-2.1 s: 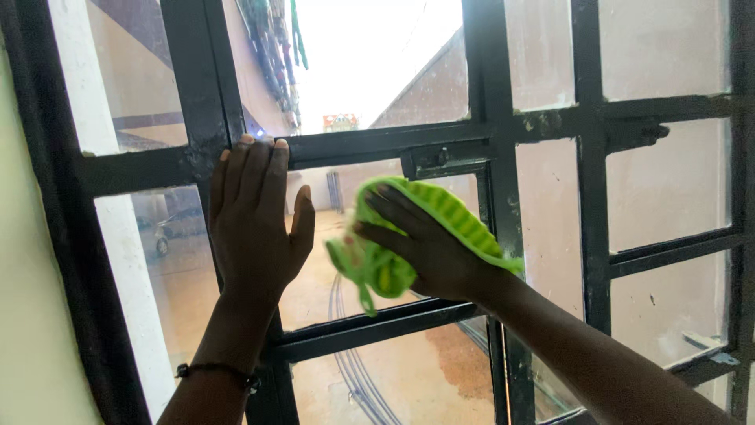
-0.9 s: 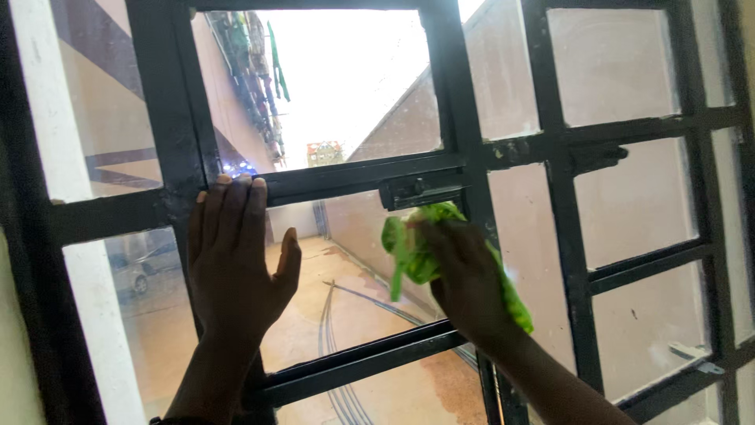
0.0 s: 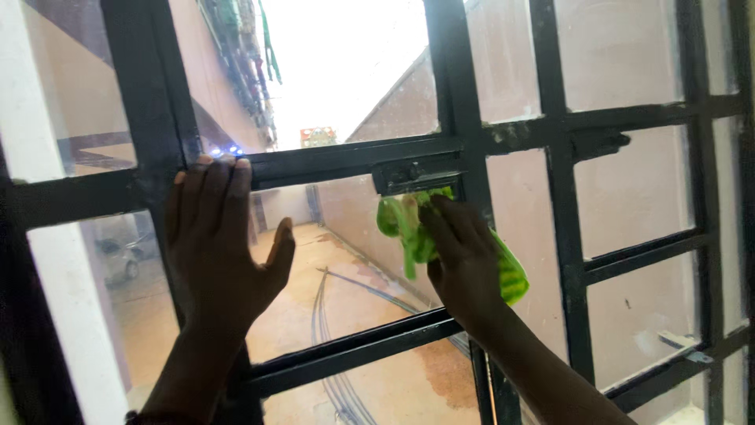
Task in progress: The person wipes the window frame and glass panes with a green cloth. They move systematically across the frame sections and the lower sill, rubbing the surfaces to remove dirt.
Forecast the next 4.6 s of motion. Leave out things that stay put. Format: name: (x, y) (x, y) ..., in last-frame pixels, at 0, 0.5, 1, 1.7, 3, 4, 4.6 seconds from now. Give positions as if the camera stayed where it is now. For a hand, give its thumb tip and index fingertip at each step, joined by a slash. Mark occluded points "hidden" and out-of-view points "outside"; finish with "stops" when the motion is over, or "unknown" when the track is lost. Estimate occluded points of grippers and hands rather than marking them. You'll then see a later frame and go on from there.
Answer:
green cleaning cloth: (434, 236) (324, 248) (311, 327) (450, 334) (399, 395) (438, 387) (457, 396)
left hand: (282, 220)/(242, 164) (266, 217)/(217, 159) (252, 313)/(233, 245) (324, 410)/(291, 349) outside/(302, 364) outside/(306, 375) outside/(309, 376)
right hand: (436, 248)/(424, 211) (285, 278)/(251, 247) (261, 392)/(230, 370) (431, 368)/(426, 325) (372, 417)/(388, 381) (415, 386)/(423, 365) (440, 389)/(460, 354)

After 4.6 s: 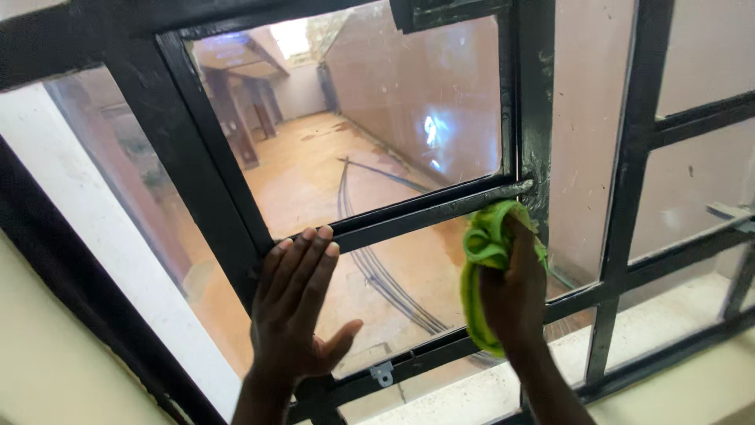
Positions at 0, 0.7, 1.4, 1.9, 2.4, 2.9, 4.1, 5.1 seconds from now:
green cleaning cloth: (493, 260) (481, 255) (464, 261) (498, 324) (480, 286) (386, 312) (389, 325) (407, 328)
left hand: (362, 313)/(332, 247) (333, 310)/(298, 243) (335, 299)/(304, 241) (334, 288)/(314, 238) (320, 300)/(298, 250) (329, 315)/(302, 247) (348, 313)/(273, 237) (322, 307)/(276, 249)
right hand: (474, 254)/(500, 218) (470, 246)/(477, 224) (451, 271)/(442, 233) (487, 357)/(484, 319) (462, 305)/(483, 265) (344, 342)/(338, 301) (350, 347)/(340, 302) (392, 357)/(387, 328)

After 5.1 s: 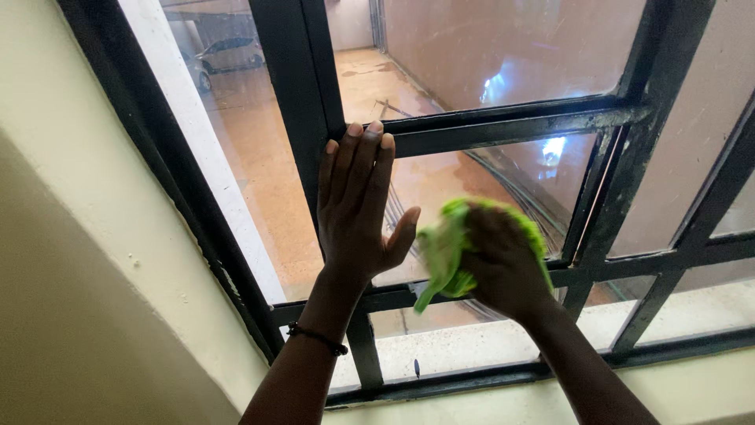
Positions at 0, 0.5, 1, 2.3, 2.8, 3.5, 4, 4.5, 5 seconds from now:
green cleaning cloth: (472, 248) (455, 235) (532, 243) (489, 215) (492, 219) (520, 166) stops
left hand: (417, 200)/(386, 138) (422, 196)/(398, 136) (416, 191)/(392, 139) (414, 188)/(384, 137) (416, 191)/(390, 141) (404, 186)/(375, 139) (394, 181)/(370, 135) (389, 184)/(368, 138) (390, 185)/(368, 140)
right hand: (452, 271)/(454, 244) (431, 264)/(430, 231) (492, 254)/(527, 213) (474, 243)/(476, 210) (489, 240)/(487, 202) (504, 151)/(519, 96) (506, 144)/(517, 98) (503, 140)/(516, 96) (498, 148)/(517, 89)

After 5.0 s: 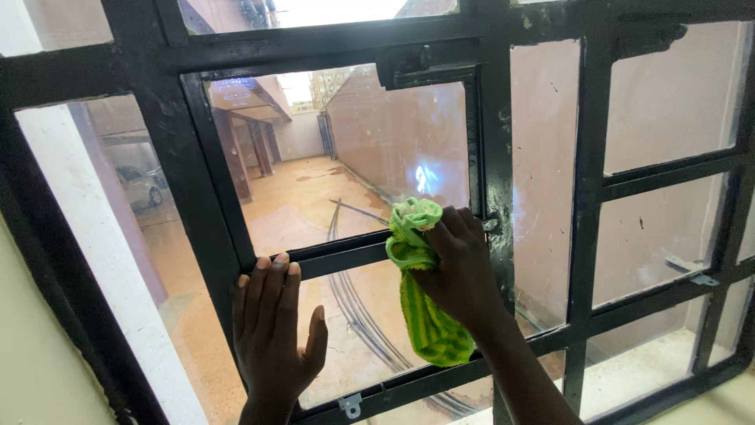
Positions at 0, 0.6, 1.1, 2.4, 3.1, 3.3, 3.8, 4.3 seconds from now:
green cleaning cloth: (425, 281) (421, 280) (419, 279) (409, 285) (418, 291) (420, 287) (419, 287) (428, 284)
left hand: (317, 306)/(292, 268) (318, 306)/(293, 268) (316, 306)/(292, 268) (310, 310)/(279, 271) (307, 316)/(277, 272) (310, 317)/(280, 271) (311, 311)/(282, 267) (318, 311)/(304, 275)

